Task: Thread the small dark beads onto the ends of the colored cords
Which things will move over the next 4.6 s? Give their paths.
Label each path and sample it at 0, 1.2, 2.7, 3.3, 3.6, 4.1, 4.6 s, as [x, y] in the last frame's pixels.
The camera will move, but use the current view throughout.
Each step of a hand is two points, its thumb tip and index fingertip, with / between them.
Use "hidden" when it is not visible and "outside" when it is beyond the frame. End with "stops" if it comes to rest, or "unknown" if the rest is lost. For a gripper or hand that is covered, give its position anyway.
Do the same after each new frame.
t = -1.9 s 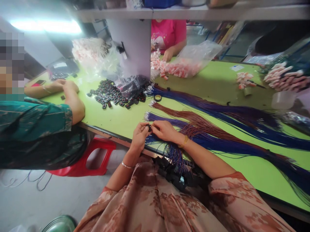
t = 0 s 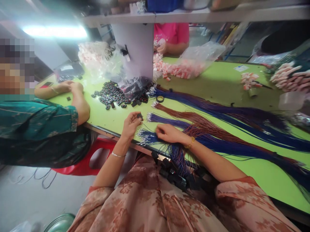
small black bead: [139, 116] [147, 132] [149, 127] [151, 130] stops
left hand: [141, 118]/[139, 113] [147, 130]/[146, 127] [148, 127]/[148, 123] [151, 129]/[150, 125] stops
right hand: [159, 134]/[158, 135] [150, 133]/[151, 134] [154, 128]/[155, 129] [154, 131]/[155, 132] [155, 132]/[155, 132] [165, 107]/[166, 108] [158, 108]/[157, 109]

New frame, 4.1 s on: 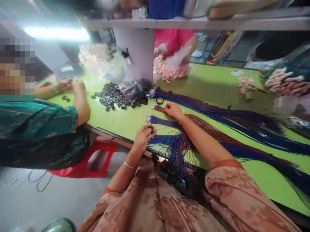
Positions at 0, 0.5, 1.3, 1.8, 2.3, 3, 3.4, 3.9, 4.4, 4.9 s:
heap of small black beads: [113, 98] [113, 98] [113, 98] [113, 98] [113, 98] [113, 98] [113, 98] [114, 95] [129, 111] [130, 114]
left hand: [153, 128]/[150, 126] [152, 128]/[150, 126] [152, 127]/[151, 125] [154, 128]/[153, 126] [180, 155]/[188, 150] [147, 103]/[145, 97] [143, 115]/[143, 109] [120, 97]/[115, 95] [129, 107]/[127, 104] [126, 123]/[127, 124]
right hand: [165, 109]/[166, 110] [158, 109]/[157, 110] [158, 128]/[158, 128] [158, 129]/[159, 130] [159, 127]/[159, 129] [153, 136]/[153, 135] stops

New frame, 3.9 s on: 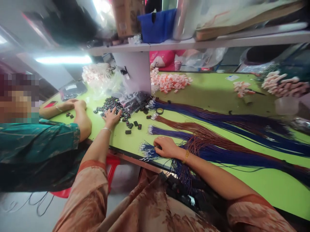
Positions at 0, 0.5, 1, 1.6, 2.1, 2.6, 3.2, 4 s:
small black bead: hidden hidden hidden [128, 139] [144, 145] [148, 147] [150, 148] [151, 145]
heap of small black beads: [115, 110] [131, 124] [132, 128] stops
left hand: [121, 111]/[116, 108] [130, 120]/[128, 117] [128, 136]/[129, 138] [129, 140]/[128, 138] [143, 147]/[142, 140] [147, 149]/[146, 142] [151, 151]/[148, 145] [152, 147]/[149, 140]
right hand: [156, 148]/[157, 147] [157, 148]/[157, 148] [157, 146]/[158, 148] [161, 144]/[161, 145] [154, 146]/[153, 147] [155, 148]/[156, 149] [154, 151]/[155, 153] [156, 124]/[156, 125]

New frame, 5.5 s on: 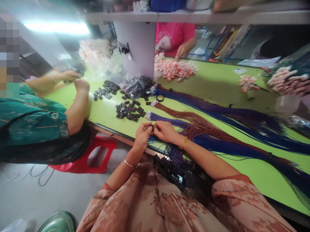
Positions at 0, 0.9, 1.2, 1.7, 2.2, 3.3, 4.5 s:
small black bead: hidden hidden hidden hidden hidden [137, 120] [144, 127]
left hand: [153, 127]/[151, 124] [152, 126]/[150, 123] [151, 125]/[149, 122] [151, 126]/[150, 122] [153, 126]/[152, 123] [134, 121]/[137, 120] [143, 128]/[142, 123]
right hand: [155, 129]/[156, 131] [157, 107]/[157, 109] [155, 119]/[156, 121] [156, 125]/[158, 127] [157, 128]/[157, 129] [156, 129]/[155, 130] [150, 128]/[152, 132]

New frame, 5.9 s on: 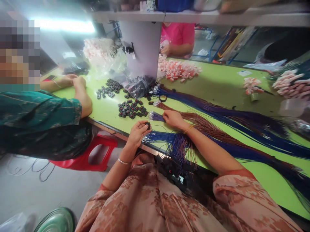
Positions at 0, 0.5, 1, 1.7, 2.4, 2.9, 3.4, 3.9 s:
right hand: [164, 116]/[165, 118] [156, 113]/[156, 115] [155, 126]/[157, 127] [155, 128]/[155, 128] [168, 109]/[168, 109] [159, 108]/[158, 109] [158, 122]/[159, 125] [157, 123]/[158, 127]

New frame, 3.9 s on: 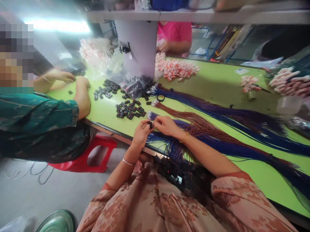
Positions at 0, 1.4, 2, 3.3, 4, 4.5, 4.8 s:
small black bead: hidden hidden [130, 119] [147, 129] [146, 127] stops
left hand: [151, 125]/[149, 122] [132, 118]/[134, 116] [134, 123]/[131, 116] [147, 128]/[146, 125] [148, 127]/[147, 124] stops
right hand: [154, 123]/[156, 127] [154, 131]/[155, 132] [154, 128]/[154, 130] [150, 130]/[152, 133] [161, 118]/[161, 118] [154, 116]/[154, 117] [153, 123]/[156, 126]

